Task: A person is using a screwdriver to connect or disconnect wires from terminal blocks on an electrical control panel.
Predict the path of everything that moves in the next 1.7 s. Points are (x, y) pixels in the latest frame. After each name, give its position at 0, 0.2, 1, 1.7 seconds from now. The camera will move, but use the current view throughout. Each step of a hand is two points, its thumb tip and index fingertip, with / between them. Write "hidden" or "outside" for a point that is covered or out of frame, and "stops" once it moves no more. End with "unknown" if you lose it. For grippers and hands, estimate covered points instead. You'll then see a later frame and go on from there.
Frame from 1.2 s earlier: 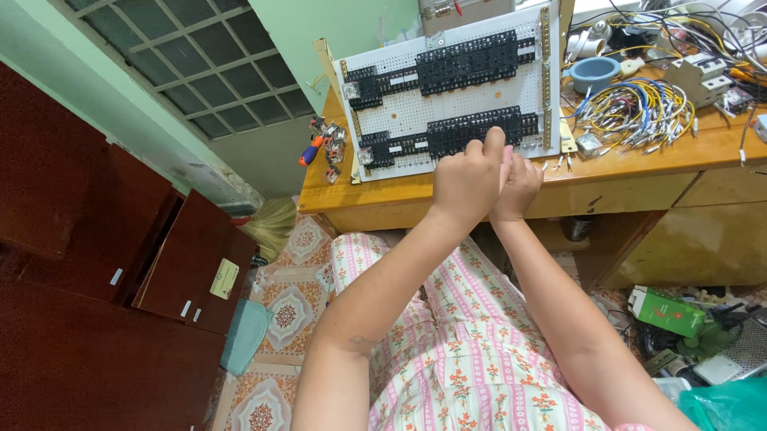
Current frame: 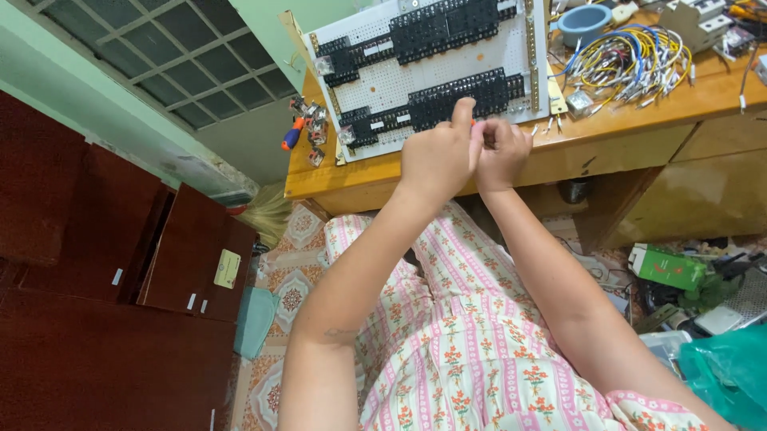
left hand: (475, 129)/(464, 102) (470, 125)/(462, 102) (472, 132)/(466, 119) (470, 135)/(463, 120)

